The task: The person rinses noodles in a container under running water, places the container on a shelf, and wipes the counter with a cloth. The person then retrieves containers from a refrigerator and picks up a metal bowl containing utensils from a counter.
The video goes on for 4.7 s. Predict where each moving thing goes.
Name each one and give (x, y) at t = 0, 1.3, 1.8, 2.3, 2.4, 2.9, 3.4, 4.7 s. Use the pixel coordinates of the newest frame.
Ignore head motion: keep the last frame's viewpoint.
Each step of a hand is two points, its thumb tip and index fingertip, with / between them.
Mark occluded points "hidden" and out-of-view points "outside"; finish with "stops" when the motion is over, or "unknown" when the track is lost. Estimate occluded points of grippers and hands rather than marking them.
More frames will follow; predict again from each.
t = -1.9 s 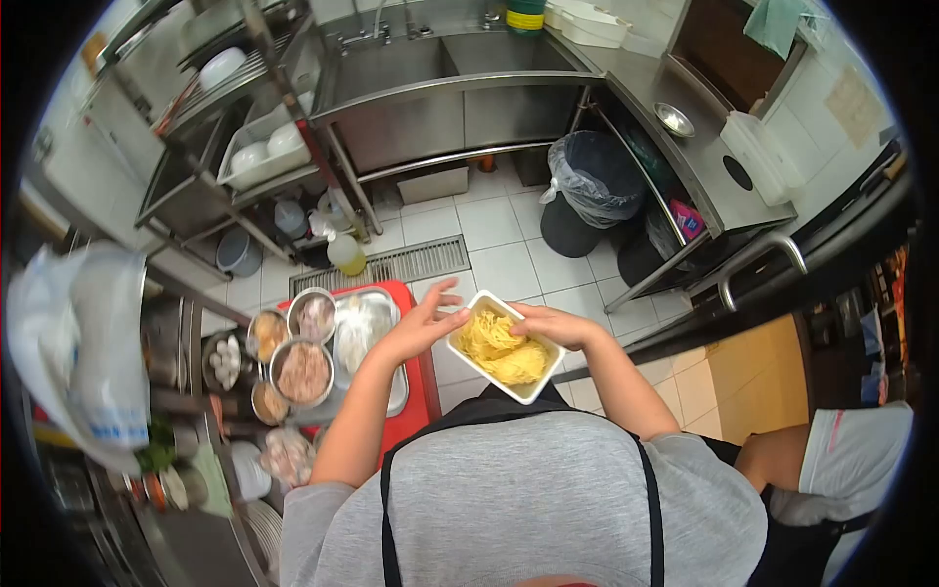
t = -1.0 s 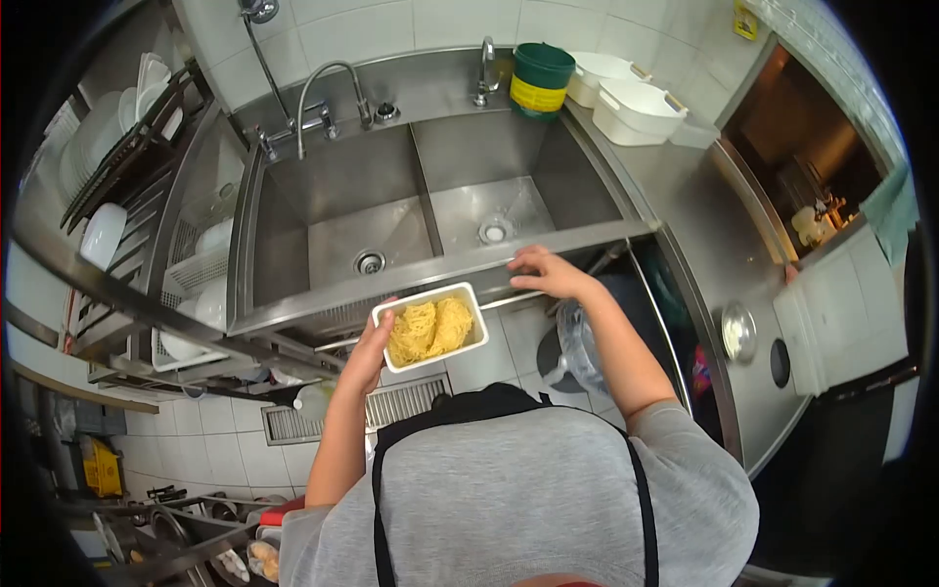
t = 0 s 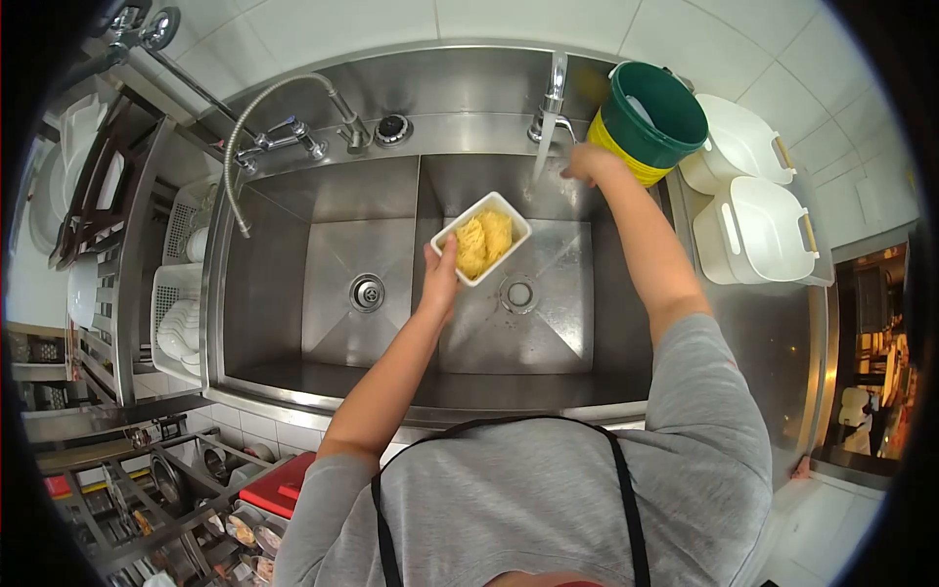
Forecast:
white rectangular container of yellow noodles: (481, 239) (514, 232) (514, 232) (509, 247) (506, 259) (508, 263) (489, 252) (514, 229)
left hand: (451, 237)/(446, 234) (490, 231)/(489, 225) (487, 232)/(489, 227) (482, 225)/(484, 227) (485, 232)/(486, 232) (505, 275)/(500, 269) (482, 262)/(482, 254) (507, 221)/(494, 218)
right hand: (569, 176)/(576, 169) (538, 196)/(526, 198) (541, 195)/(531, 197) (531, 226)/(529, 214) (532, 245)/(530, 236) (535, 284)/(536, 271) (483, 253)/(496, 224) (517, 206)/(514, 209)

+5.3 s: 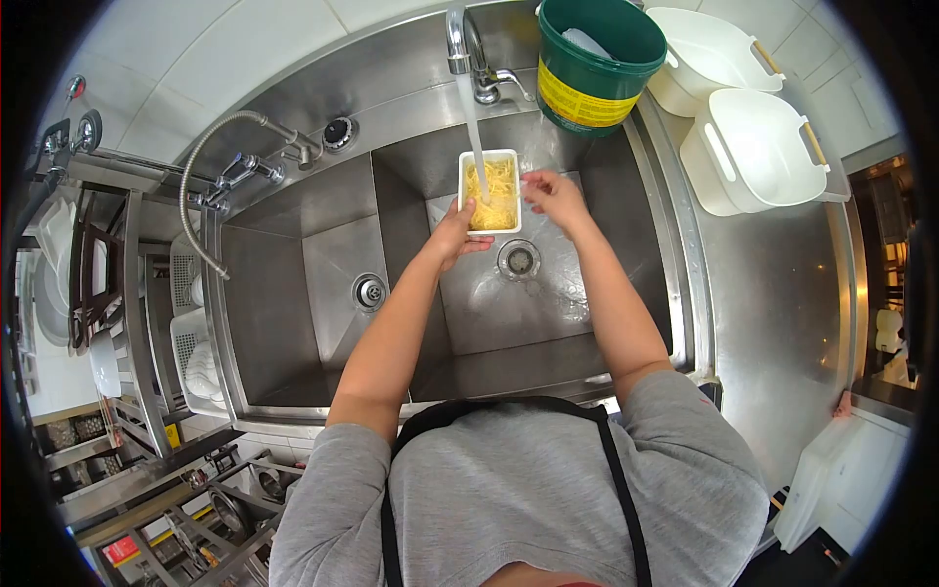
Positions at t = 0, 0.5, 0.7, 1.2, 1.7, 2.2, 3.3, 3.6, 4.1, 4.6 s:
white rectangular container of yellow noodles: (490, 192) (490, 207) (487, 211) (447, 221) (409, 274) (360, 411) outside outside outside outside
chrome faucet lever: (511, 78) (511, 78) (511, 78) (511, 78) (513, 76) (411, 193) hidden hidden hidden hidden
left hand: (474, 198)/(478, 204) (472, 212)/(475, 209) (472, 217)/(476, 217) (430, 232)/(436, 231) (388, 293)/(395, 281) (345, 439)/(352, 414) outside outside outside outside
right hand: (528, 185)/(525, 180) (512, 189)/(515, 175) (497, 141)/(486, 144) (523, 117)/(509, 123) (527, 64)/(527, 64) (383, 402)/(339, 364) outside outside outside outside

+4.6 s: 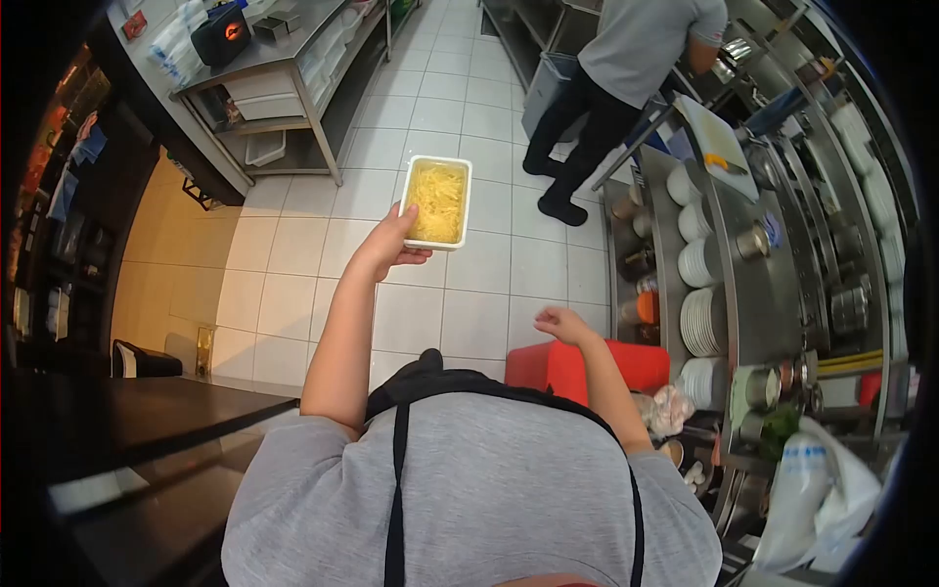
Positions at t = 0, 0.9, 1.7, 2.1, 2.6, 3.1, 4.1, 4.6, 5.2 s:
white rectangular container of yellow noodles: (436, 203) (402, 20) outside outside outside outside outside outside outside
left hand: (415, 204)/(412, 206) (394, 11)/(395, 24) outside outside outside outside outside outside unknown
right hand: (537, 322)/(539, 318) (516, 66)/(517, 68) (507, 54)/(512, 59) outside/(465, 0) (488, 12)/(486, 13) outside outside outside outside

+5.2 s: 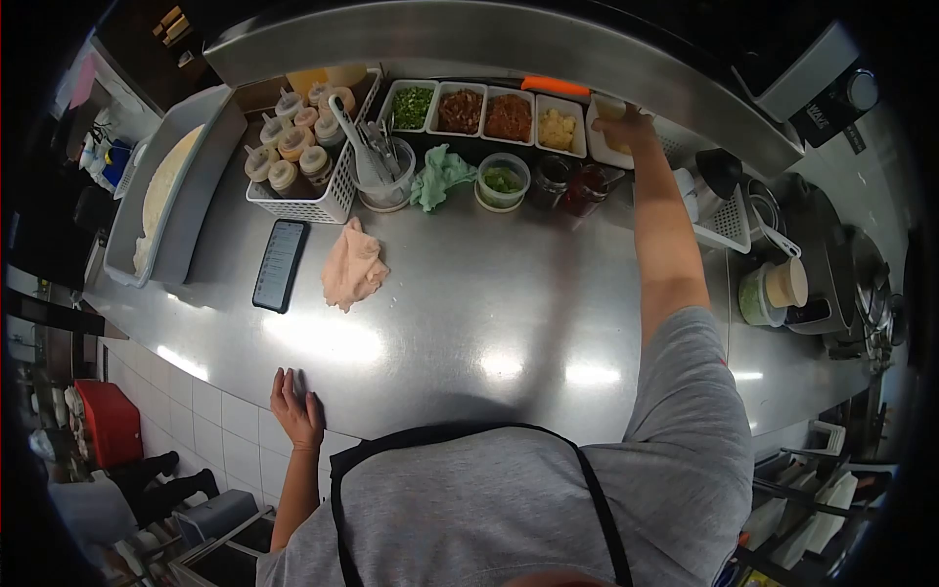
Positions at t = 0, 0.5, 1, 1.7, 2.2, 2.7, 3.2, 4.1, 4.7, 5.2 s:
pink cloth: (354, 266) (354, 266) (347, 268) (558, 264) (377, 323) (477, 361) (515, 346) (581, 337) (582, 339) (579, 354)
right hand: (597, 126)/(628, 99) (587, 132)/(622, 107) (353, 280)/(345, 252) (542, 279)/(554, 268) (460, 370)/(479, 341) (723, 416)/(726, 405) unknown

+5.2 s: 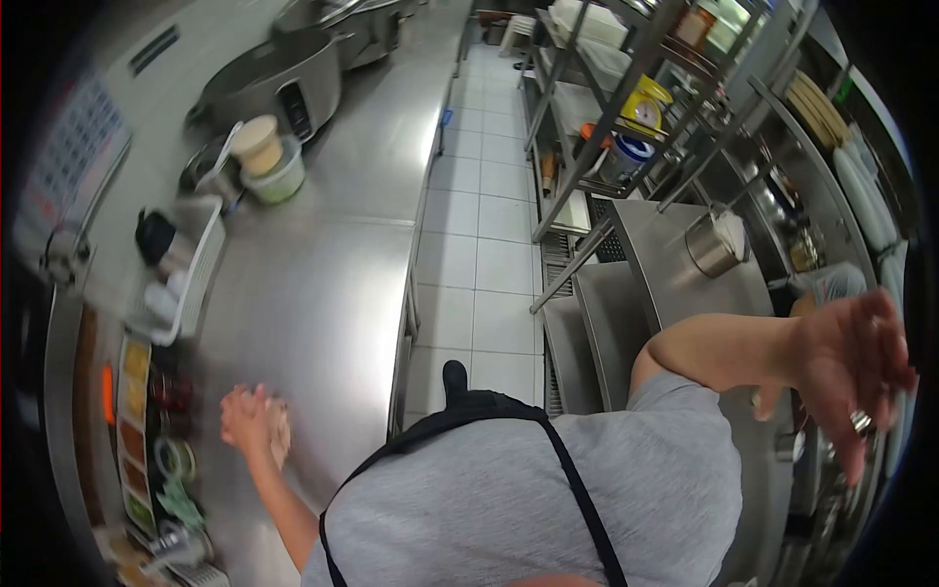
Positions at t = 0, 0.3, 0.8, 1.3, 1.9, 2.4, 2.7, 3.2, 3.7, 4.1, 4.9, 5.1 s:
beige lidded paper cup: (257, 145) (257, 145) (246, 152) (281, 158) (402, 70) (444, 39) (473, 22) (507, 11) (506, 5) outside (570, 12) (568, 13)
clear round tub of chopped greens: (274, 175) (274, 175) (268, 182) (301, 188) (412, 95) (451, 57) (477, 37) (507, 20) (504, 13) (512, 3) outside outside
left hand: (260, 393)/(240, 389) (221, 229)/(207, 241) (237, 171)/(239, 190) (268, 178)/(266, 183) (394, 78)/(389, 87) (436, 39)/(433, 48) (463, 23)/(462, 27) (497, 8)/(496, 15) (496, 1)/(499, 8) outside/(512, 1) outside outside
right hand: (840, 480)/(882, 433) (821, 239)/(815, 202) (815, 225)/(844, 154) (661, 18)/outside outside (480, 31)/(472, 45) (491, 20)/(484, 32) (520, 10)/(516, 16) outside outside (567, 10)/(580, 11) (564, 12)/(577, 13)

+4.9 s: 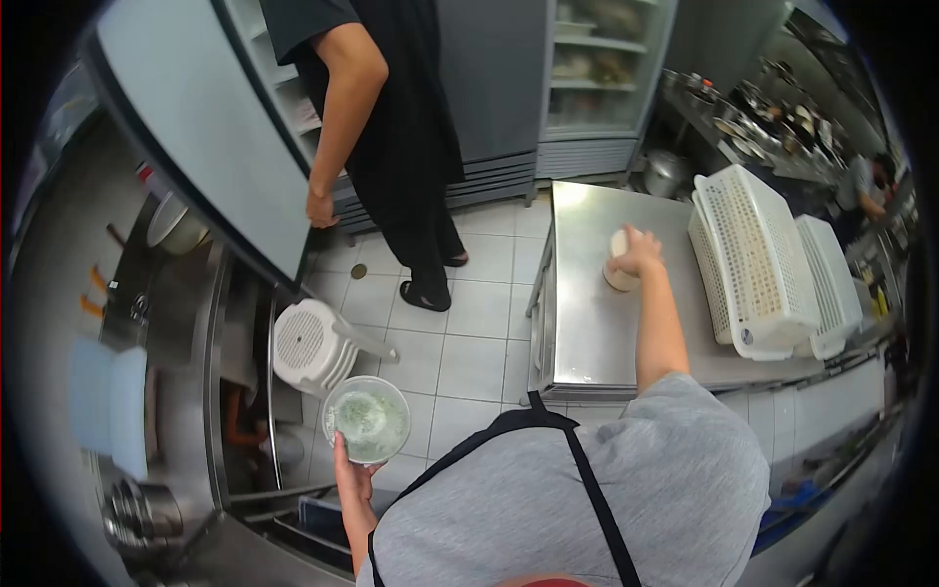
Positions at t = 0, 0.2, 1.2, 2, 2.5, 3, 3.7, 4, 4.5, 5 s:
beige lidded paper cup: (625, 260) (641, 272) (574, 178) (666, 181) (668, 203) stops
clear round tub of chopped greens: (367, 420) (369, 374) (630, 231) stops
glass refrigerator door: (599, 66) (599, 66) (599, 66) (599, 66) (599, 66) (599, 66) outside outside (670, 22) (686, 44)
left hand: (339, 433)/(354, 424) (335, 382)/(353, 378) (566, 160)/(589, 192) (572, 112)/(579, 78) (563, 9)/(558, 10) (565, 8)/(545, 1) (556, 9)/(555, 12) (588, 28)/(588, 22) (584, 74)/(592, 67) (624, 113)/(642, 112)
right hand: (616, 268)/(625, 220) (629, 283)/(647, 239) (576, 196)/(585, 135) (650, 183)/(669, 151) (646, 129)/(663, 118) (679, 68)/(704, 67) (645, 47)/(668, 39) (606, 54)/(627, 46) (673, 78)/(695, 95) (659, 154)/(685, 168)

